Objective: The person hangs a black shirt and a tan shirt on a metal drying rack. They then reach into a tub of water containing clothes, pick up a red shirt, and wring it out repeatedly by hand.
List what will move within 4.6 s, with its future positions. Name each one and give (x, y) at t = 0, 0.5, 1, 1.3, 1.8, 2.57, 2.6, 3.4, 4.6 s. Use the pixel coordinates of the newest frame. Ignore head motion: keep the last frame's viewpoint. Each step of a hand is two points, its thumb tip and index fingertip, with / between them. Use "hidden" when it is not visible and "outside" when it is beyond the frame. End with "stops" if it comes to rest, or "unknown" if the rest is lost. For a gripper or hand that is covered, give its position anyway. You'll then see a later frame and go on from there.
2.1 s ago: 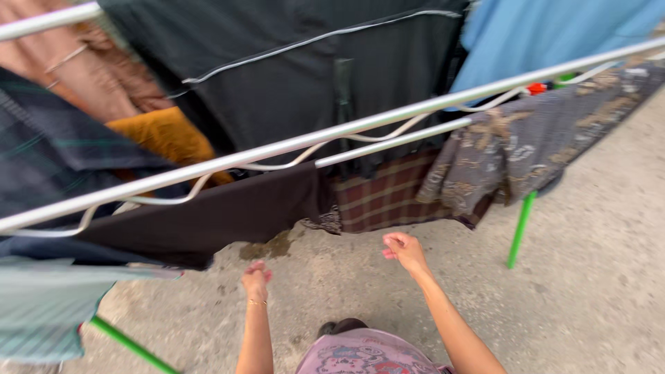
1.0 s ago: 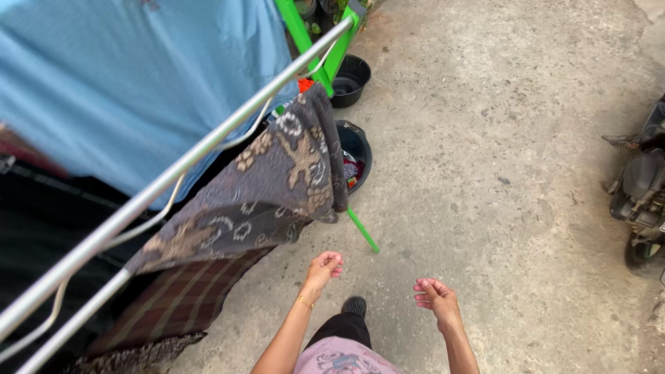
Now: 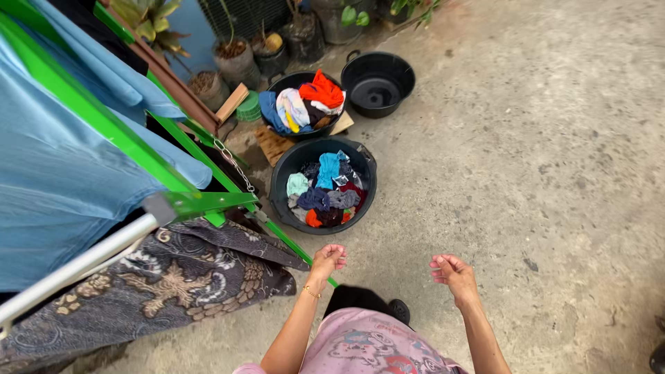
grey-tan shirt: (297, 209) (297, 209) (297, 209) (297, 209) (297, 209) (298, 214) (299, 215) (319, 198) (319, 153)
left hand: (341, 249)/(344, 249) (336, 219)/(338, 221) (319, 196)/(320, 199) (316, 203)/(317, 206) (318, 207)/(317, 210) (315, 220)/(304, 208) (315, 220)/(306, 210) (318, 195)/(311, 197) (315, 174)/(312, 184)
right hand: (440, 259)/(434, 259) (422, 206)/(417, 209) (388, 172)/(385, 174) (379, 169)/(376, 170) (365, 176)/(363, 179) (361, 190)/(360, 192) (361, 190)/(360, 192) (365, 182)/(364, 185) (320, 131)/(306, 108)

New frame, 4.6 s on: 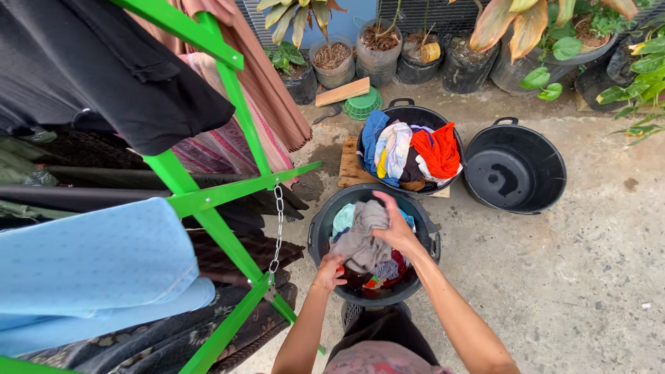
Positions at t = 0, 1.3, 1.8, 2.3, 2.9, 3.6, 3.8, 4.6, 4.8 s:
grey-tan shirt: (363, 237) (367, 231) (354, 229) (349, 208) (358, 201) (363, 230) (374, 243) (372, 235) (369, 235)
left hand: (345, 251)/(338, 251) (351, 222)/(372, 214) (363, 207)/(368, 213) (366, 203)/(369, 210) (368, 210)/(367, 224) (367, 209)/(364, 224) (371, 232)/(380, 245) (392, 249)/(371, 246) (383, 249)/(365, 237)
right hand: (372, 234)/(375, 196) (392, 261)/(398, 252) (387, 247)/(377, 238) (373, 246)/(373, 233) (367, 263)/(364, 255) (395, 230)/(358, 240) (418, 222)/(392, 214) (364, 214)/(377, 192) (359, 212)/(382, 183)

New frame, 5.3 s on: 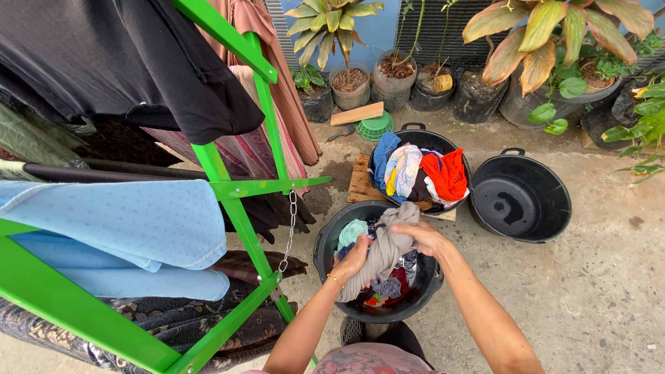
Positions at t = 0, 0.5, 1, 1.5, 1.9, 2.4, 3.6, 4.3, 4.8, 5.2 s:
grey-tan shirt: (382, 249) (372, 245) (384, 232) (430, 270) (432, 265) (430, 271) (407, 264) (396, 289) (383, 281) (420, 259)
left hand: (370, 240)/(363, 232) (368, 233)/(381, 228) (375, 226)/(372, 211) (430, 302)/(439, 287) (439, 297)/(445, 289) (433, 287)/(442, 279) (409, 266)/(407, 265) (413, 251)/(412, 258) (397, 268)/(401, 257) (360, 237)/(359, 237)
right hand: (392, 227)/(388, 215) (371, 248)/(376, 232) (415, 224)/(412, 211) (388, 218)/(391, 221) (379, 221)/(395, 223) (372, 218)/(393, 236) (418, 236)/(394, 244) (384, 218)/(388, 209) (401, 261)/(387, 230) (401, 254)/(394, 232)

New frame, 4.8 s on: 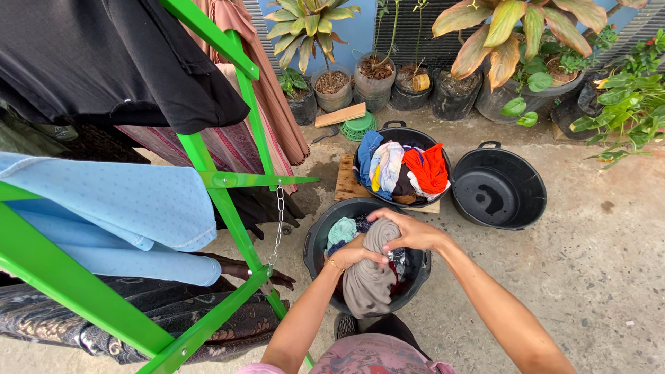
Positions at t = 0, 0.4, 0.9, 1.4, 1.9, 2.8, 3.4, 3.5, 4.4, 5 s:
grey-tan shirt: (370, 272) (404, 247) (386, 244) (369, 248) (381, 226) (383, 250) (423, 234) (430, 235) (391, 248) (380, 233)
left hand: (383, 260)/(387, 249) (347, 233)/(346, 234) (339, 237)/(340, 242) (347, 213)/(370, 215) (373, 226)/(377, 212) (366, 219)/(352, 193) (350, 225)/(347, 217) (349, 240)/(343, 225) (325, 212)/(333, 202) (317, 192)/(320, 177)
right hand: (386, 251)/(371, 221) (385, 243)/(378, 223) (402, 232)/(404, 210) (391, 311)/(382, 287) (393, 248)/(400, 230) (445, 245)/(450, 235) (500, 216)/(504, 212) (520, 212)/(527, 208) (464, 249)/(465, 245) (467, 246)/(468, 237)

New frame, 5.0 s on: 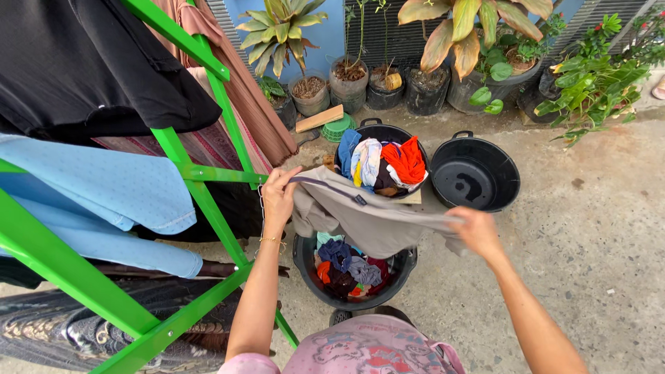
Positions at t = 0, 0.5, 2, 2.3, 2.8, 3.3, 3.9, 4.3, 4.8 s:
grey-tan shirt: (364, 218) (378, 209) (389, 210) (390, 214) (415, 230) (391, 213) (425, 226) (424, 231) (445, 240)
left hand: (299, 183)/(300, 168) (287, 164)/(288, 153) (376, 237)/(372, 207) (398, 245)/(384, 231) (307, 203)/(308, 193) (296, 161)/(301, 159) (301, 195)/(303, 194) (341, 236)/(341, 231) (404, 237)/(400, 225)
right hand: (448, 224)/(449, 215) (489, 216)/(492, 204) (399, 174)/(389, 176) (416, 160)/(406, 161) (544, 201)/(538, 199) (476, 227)/(476, 232) (534, 196)/(521, 191) (497, 183)/(470, 177) (473, 180)/(462, 177)

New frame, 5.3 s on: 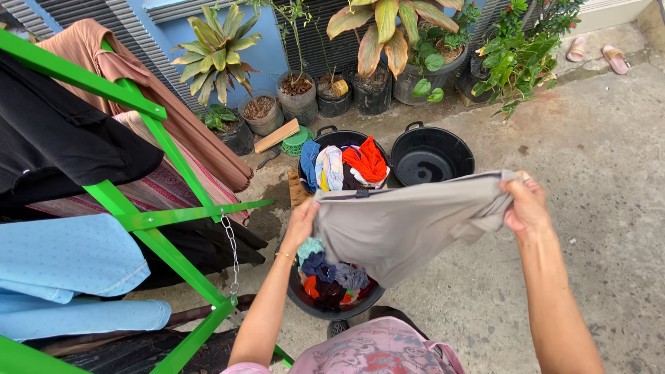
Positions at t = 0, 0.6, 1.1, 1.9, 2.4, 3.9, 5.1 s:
grey-tan shirt: (400, 223) (378, 217) (400, 223) (378, 207) (365, 226) (394, 233) (393, 257)
left hand: (316, 206)/(323, 203) (298, 194)/(304, 187) (307, 202)/(311, 189) (295, 175)/(298, 167) (287, 162)/(287, 160) (352, 196)/(346, 170) (339, 224)/(330, 221)
right hand: (500, 183)/(508, 179) (472, 195)/(469, 198) (511, 171)/(512, 180) (460, 215)/(460, 209) (456, 236)/(459, 226) (444, 220)/(445, 230) (474, 261)/(490, 265)

